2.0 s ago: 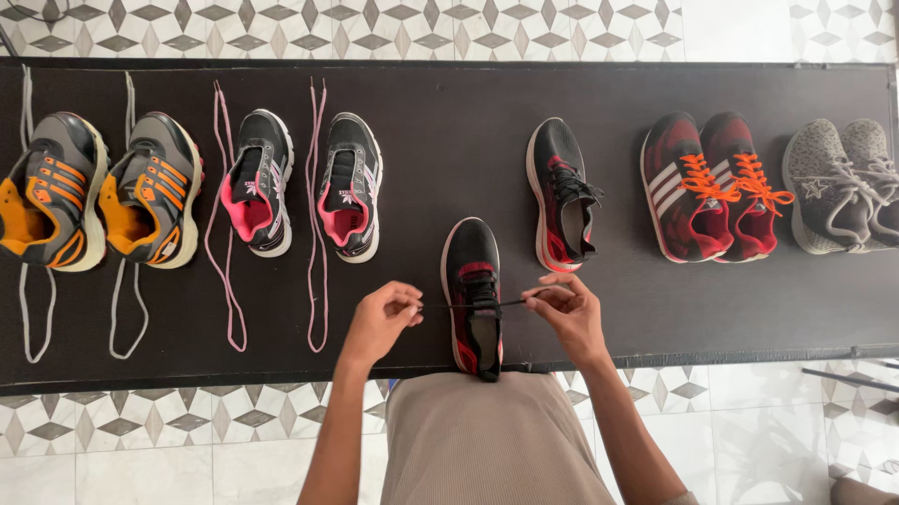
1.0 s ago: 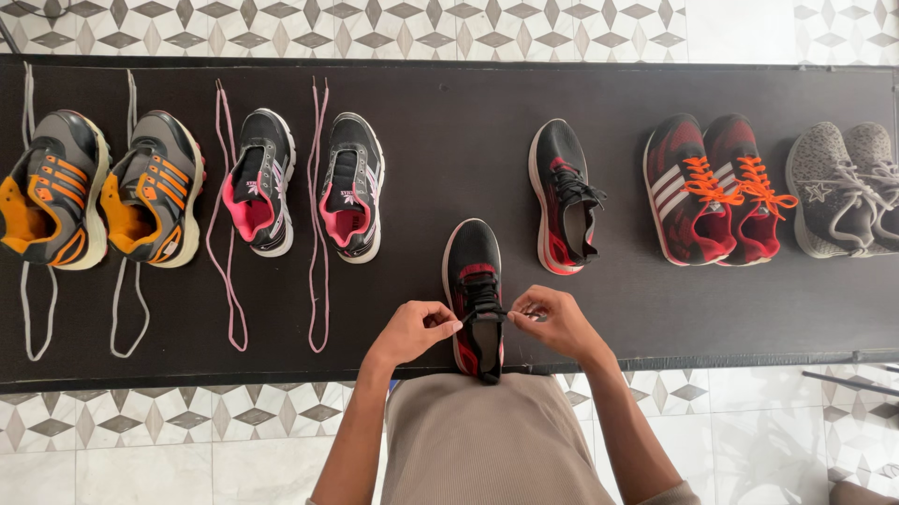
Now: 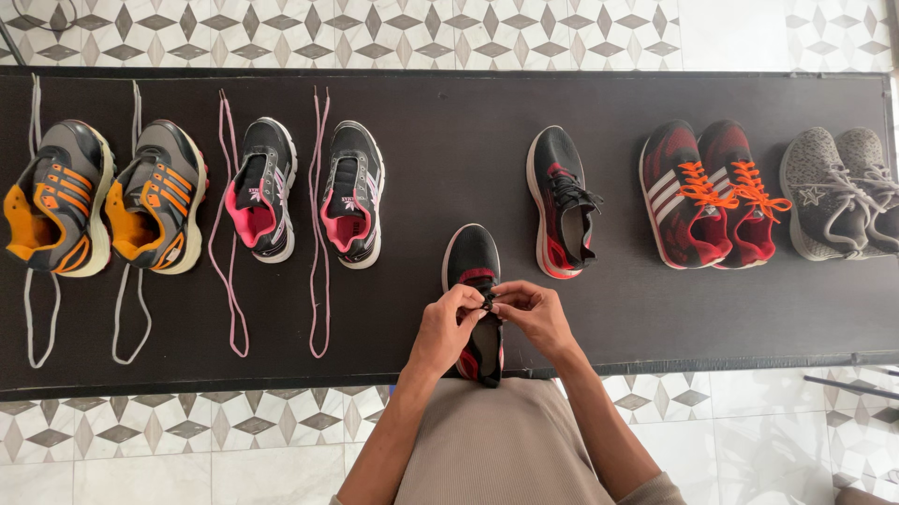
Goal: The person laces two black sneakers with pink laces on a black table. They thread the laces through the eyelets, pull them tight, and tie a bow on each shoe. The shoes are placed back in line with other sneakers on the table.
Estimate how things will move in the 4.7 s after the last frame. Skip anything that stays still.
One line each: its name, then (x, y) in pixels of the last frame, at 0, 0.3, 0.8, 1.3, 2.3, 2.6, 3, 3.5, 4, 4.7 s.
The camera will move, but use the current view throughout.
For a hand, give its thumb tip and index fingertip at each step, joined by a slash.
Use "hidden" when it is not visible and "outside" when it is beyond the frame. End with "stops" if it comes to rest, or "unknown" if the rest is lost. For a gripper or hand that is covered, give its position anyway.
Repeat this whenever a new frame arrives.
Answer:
left hand: (485, 309)/(481, 300) (481, 309)/(482, 300) (483, 311)/(481, 304) (476, 310)/(483, 296) (478, 306)/(480, 291) (475, 309)/(474, 293) (471, 314)/(470, 294) (471, 308)/(461, 291) (459, 303)/(448, 296) (478, 354)/(444, 311)
right hand: (497, 306)/(493, 295) (494, 309)/(487, 301) (495, 305)/(488, 303) (491, 315)/(484, 305) (493, 324)/(485, 312) (495, 326)/(485, 314) (494, 332)/(482, 321) (487, 325)/(482, 316) (499, 318)/(499, 317) (493, 353)/(495, 319)

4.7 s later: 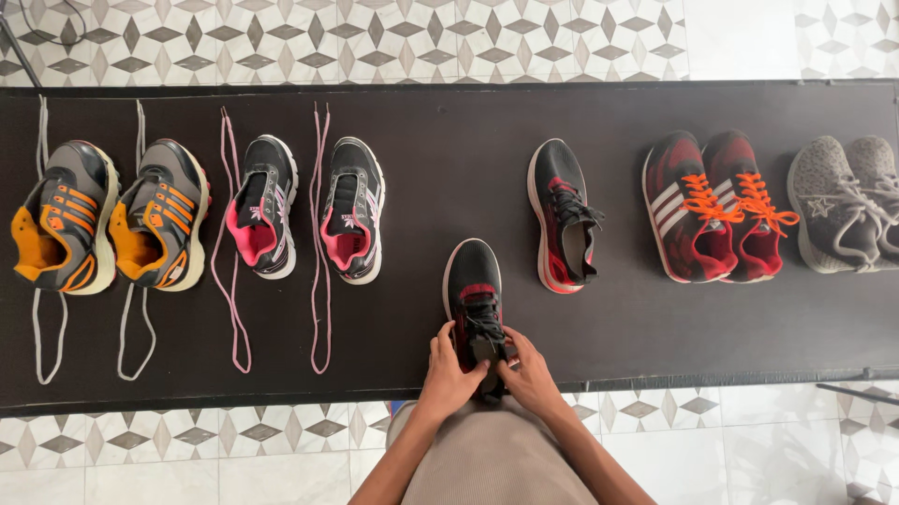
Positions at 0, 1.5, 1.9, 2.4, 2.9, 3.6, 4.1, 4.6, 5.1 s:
black and red sneaker: (476, 314) (491, 212) (489, 217) (495, 203) stops
black and red sneaker: (562, 215) (546, 211) (544, 215) (542, 210) (552, 199) stops
left hand: (485, 362)/(450, 319) (494, 246)/(462, 203) (493, 246)/(461, 202) (477, 305)/(454, 266) (456, 328)/(441, 295) (477, 339)/(483, 320) (453, 334)/(461, 317) (367, 339)/(378, 324) (341, 343)/(351, 330)
right hand: (500, 361)/(501, 326) (558, 234)/(559, 204) (559, 248)/(558, 207) (547, 241)/(566, 223) (560, 204)/(575, 174) (677, 250)/(681, 227) (609, 296)/(603, 275) (469, 331)/(456, 306) (402, 375)/(378, 356)

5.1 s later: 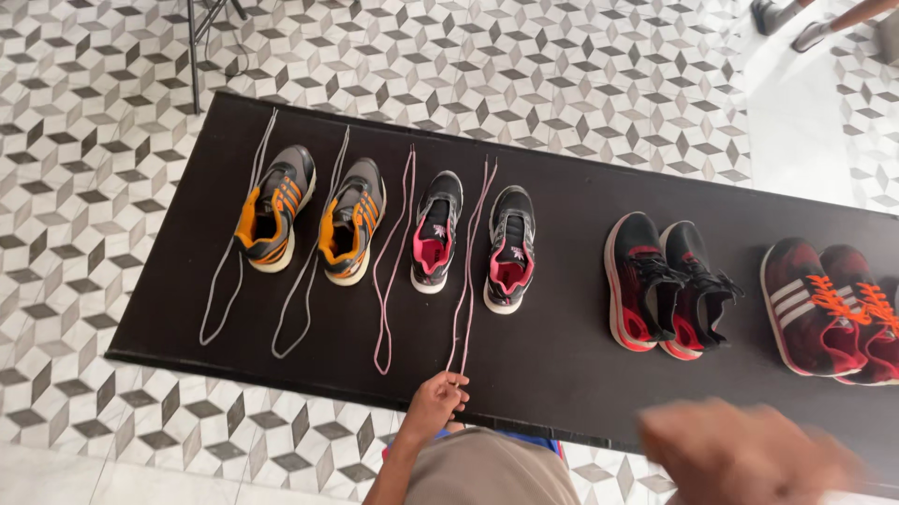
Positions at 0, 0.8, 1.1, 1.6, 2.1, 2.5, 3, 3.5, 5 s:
black and pink sneaker: (510, 248) (512, 255) (514, 288) (514, 355) stops
pink shoelace: (471, 267) (471, 272) (470, 277) (473, 265) (480, 253) (478, 304) (506, 340) (562, 262) (584, 271)
left hand: (458, 393)/(468, 382) (448, 386)/(453, 376) (448, 384)/(454, 375) (460, 376)/(449, 356) (467, 357)/(465, 336) (464, 404)/(454, 393) (399, 424)/(388, 421) (479, 300)/(473, 295) (522, 320)/(523, 314)
right hand: (702, 411)/(711, 383) (501, 311)/(517, 291) (504, 351)/(519, 330) (512, 439)/(520, 397) (533, 374)/(533, 360) (481, 344)/(465, 347) (577, 264)/(556, 251) (658, 223)/(639, 193) (531, 329)/(534, 310)

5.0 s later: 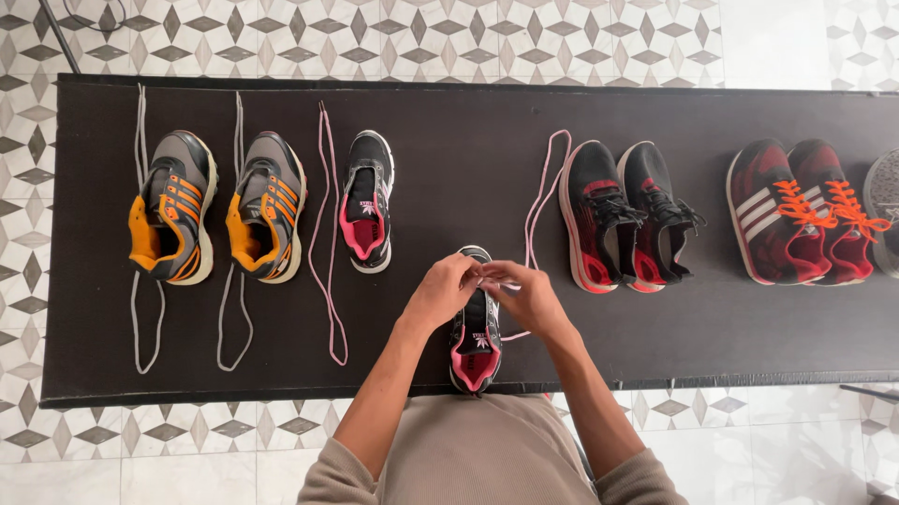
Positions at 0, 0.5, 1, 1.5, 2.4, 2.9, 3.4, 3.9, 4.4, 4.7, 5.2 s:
pink shoelace: (534, 224) (534, 231) (531, 232) (531, 233) (529, 237) (530, 240) (531, 241) (531, 235) (531, 236) (528, 242) (517, 241)
left hand: (478, 278)/(478, 272) (486, 290)/(478, 281) (478, 308)/(475, 298) (476, 316)/(476, 295) (466, 342)/(466, 308) (478, 348)/(474, 302) (479, 327)/(468, 306) (481, 308)/(475, 295) (461, 291)/(456, 286) (470, 312)/(457, 291) (455, 295)/(453, 291)
right hand: (488, 289)/(488, 267) (492, 296)/(493, 288) (503, 295)/(504, 290) (494, 295)/(494, 290) (493, 295)/(492, 282) (496, 289)/(489, 278) (491, 297)/(494, 287) (494, 292)/(487, 284) (483, 305)/(477, 289) (473, 286)/(470, 281) (474, 295)/(477, 291)

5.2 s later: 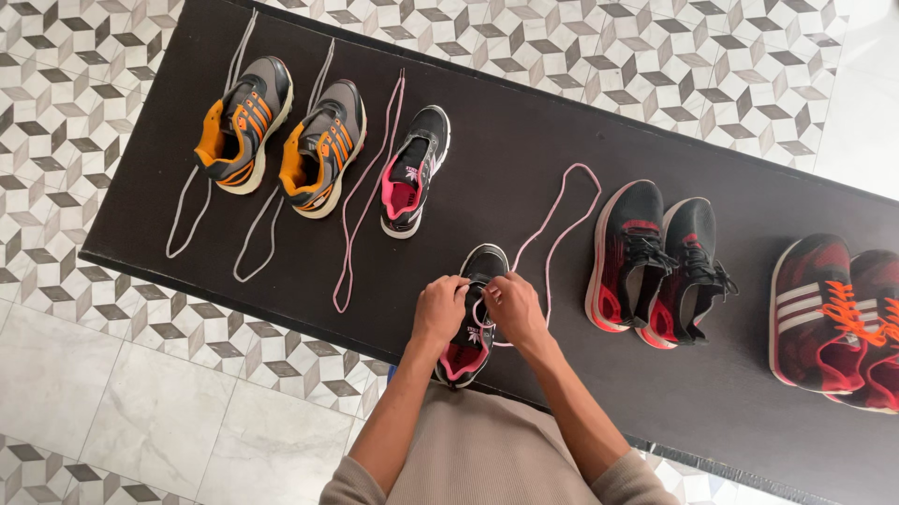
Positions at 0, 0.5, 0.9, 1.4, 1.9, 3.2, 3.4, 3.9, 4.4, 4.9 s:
black and pink sneaker: (471, 317) (474, 314) (477, 313) (475, 318) (475, 316) (447, 334) (447, 334) (447, 334) (447, 334) (479, 313)
pink shoelace: (541, 252) (541, 247) (547, 246) (543, 251) (483, 285) (480, 285) (478, 285) (478, 290) (476, 292) (481, 300)
left hand: (465, 284)/(466, 281) (469, 283)/(468, 278) (464, 284)/(467, 275) (458, 268)/(454, 268) (328, 225)/(332, 222) (471, 306)/(473, 300) (475, 306)/(475, 301) (472, 305)/(473, 296) (412, 287)/(411, 258) (498, 314)/(468, 262)
right hand: (484, 290)/(487, 288) (478, 285)/(483, 288) (480, 285)/(483, 281) (489, 287)/(487, 277) (502, 295)/(492, 283) (483, 317)/(481, 304) (481, 318)/(483, 306) (478, 317)/(478, 304) (501, 290)/(499, 276) (486, 267)/(485, 255)

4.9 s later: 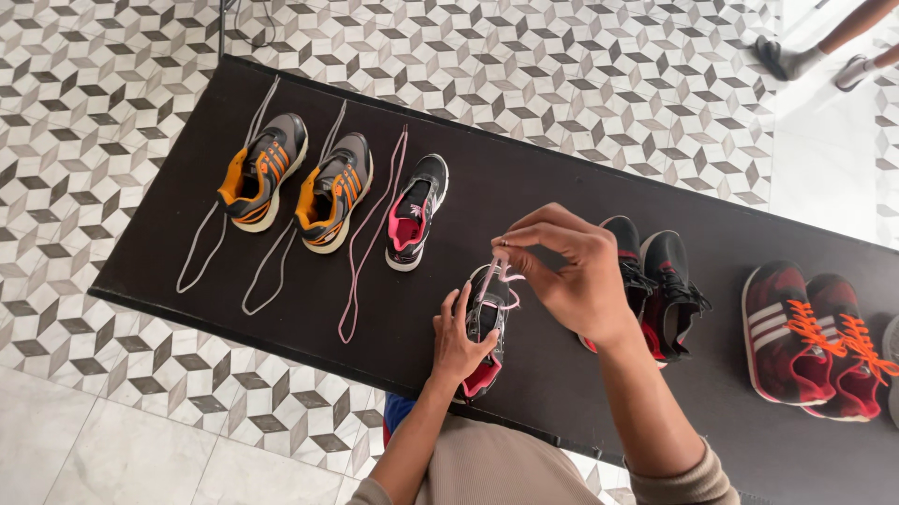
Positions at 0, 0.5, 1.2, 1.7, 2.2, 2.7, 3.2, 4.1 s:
pink shoelace: (496, 281) (529, 225) (517, 224) (532, 242) (491, 292) (489, 304) (486, 306) (430, 305)
left hand: (497, 335)/(468, 286) (490, 328)/(467, 285) (476, 295)/(474, 296) (492, 277)/(495, 272) (417, 281)/(419, 225) (472, 314)/(470, 304) (469, 300)/(466, 299) (296, 384)/(293, 365)
right hand: (499, 252)/(499, 240) (576, 134)/(595, 120) (557, 150)/(564, 133) (587, 181)/(590, 169) (545, 291)/(539, 283) (484, 311)/(484, 304) (477, 313)/(483, 297) (486, 325)/(502, 299)

